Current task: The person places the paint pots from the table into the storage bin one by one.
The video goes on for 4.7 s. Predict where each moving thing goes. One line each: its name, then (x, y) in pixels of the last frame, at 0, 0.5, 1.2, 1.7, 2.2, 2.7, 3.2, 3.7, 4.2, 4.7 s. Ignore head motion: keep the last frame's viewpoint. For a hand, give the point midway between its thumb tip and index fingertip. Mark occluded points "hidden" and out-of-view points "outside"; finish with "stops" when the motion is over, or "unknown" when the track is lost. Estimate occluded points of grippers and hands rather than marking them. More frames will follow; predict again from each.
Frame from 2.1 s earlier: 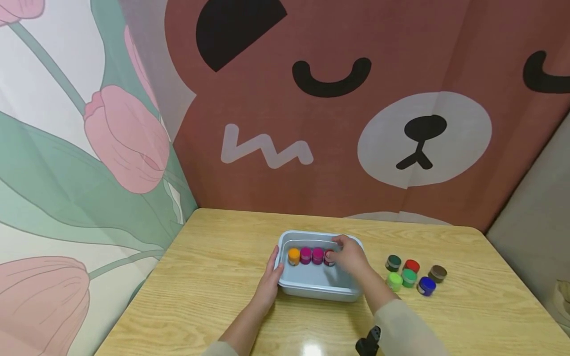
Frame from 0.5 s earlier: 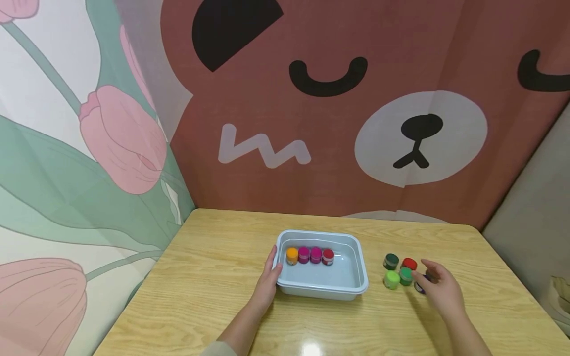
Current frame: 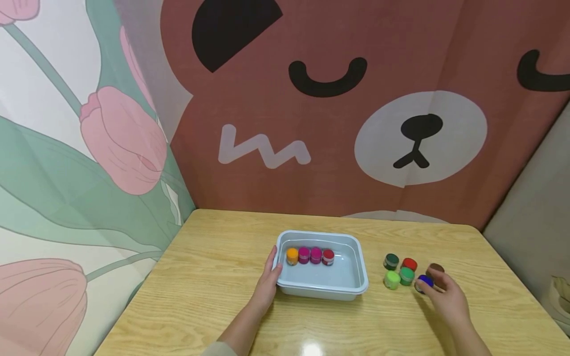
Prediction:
blue paint pot: (425, 284) (425, 284) (426, 279) (418, 265) (390, 253) (358, 246) (324, 250) (302, 256) (295, 262) (293, 264)
right hand: (427, 274) (426, 276) (427, 272) (419, 260) (389, 247) (356, 242) (323, 247) (301, 255) (293, 264) (291, 266)

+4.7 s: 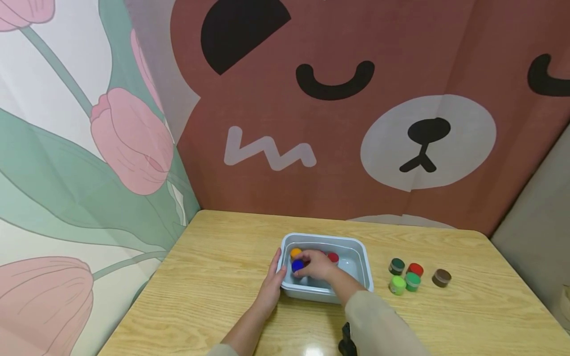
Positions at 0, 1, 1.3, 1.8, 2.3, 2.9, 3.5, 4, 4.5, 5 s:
right hand: (295, 268) (295, 266) (300, 263) (316, 256) (345, 253) (383, 250) (425, 255) (445, 260) (447, 266) (446, 270)

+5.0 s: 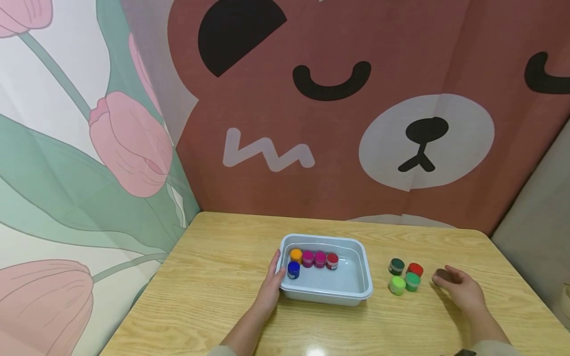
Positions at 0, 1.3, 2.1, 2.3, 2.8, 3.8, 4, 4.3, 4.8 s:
brown paint pot: (441, 277) (427, 257) (388, 246) (380, 246) (350, 248) (313, 258) (311, 261) (308, 263) (306, 266)
right hand: (446, 269) (428, 250) (387, 242) (378, 242) (348, 245) (311, 258) (307, 261) (305, 264) (304, 267)

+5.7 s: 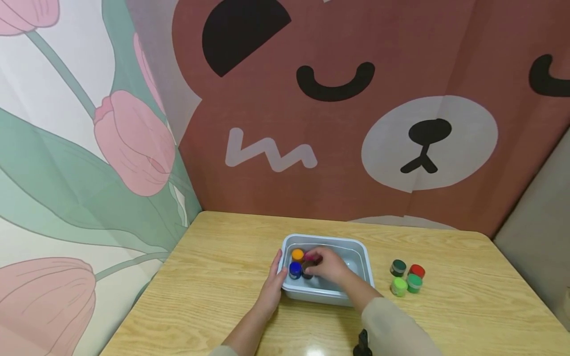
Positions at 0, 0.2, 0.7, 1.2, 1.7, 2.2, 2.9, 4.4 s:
lime green paint pot: (399, 286) (399, 286) (399, 286) (399, 286) (399, 286) (399, 286) (398, 289) (390, 272)
right hand: (308, 265) (312, 261) (329, 252) (359, 248) (389, 261) (401, 276) (397, 283) (387, 267)

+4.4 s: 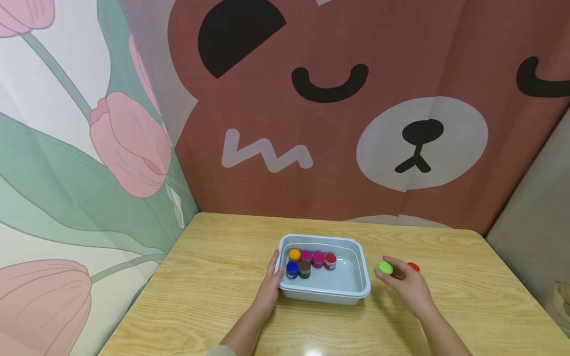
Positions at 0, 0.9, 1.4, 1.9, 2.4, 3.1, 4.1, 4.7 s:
lime green paint pot: (385, 270) (342, 255) (323, 258) (317, 263) (316, 267) stops
right hand: (382, 265) (339, 252) (322, 257) (314, 264) (314, 268) (315, 267) (342, 249) (383, 252)

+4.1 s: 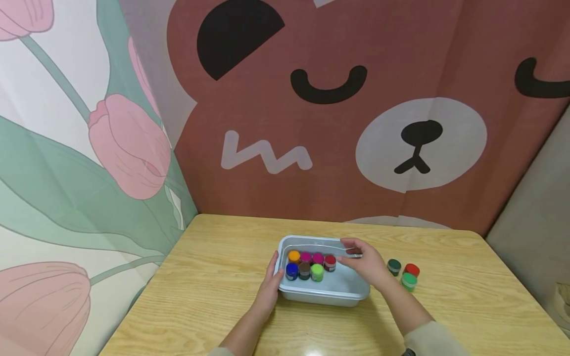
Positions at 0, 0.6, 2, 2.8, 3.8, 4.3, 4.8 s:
emerald green paint pot: (409, 282) hidden (409, 281) (407, 278) (378, 255) (353, 251) (334, 257)
right hand: (341, 250) (382, 254) (412, 278) (408, 273) (380, 250) (352, 248) (333, 254)

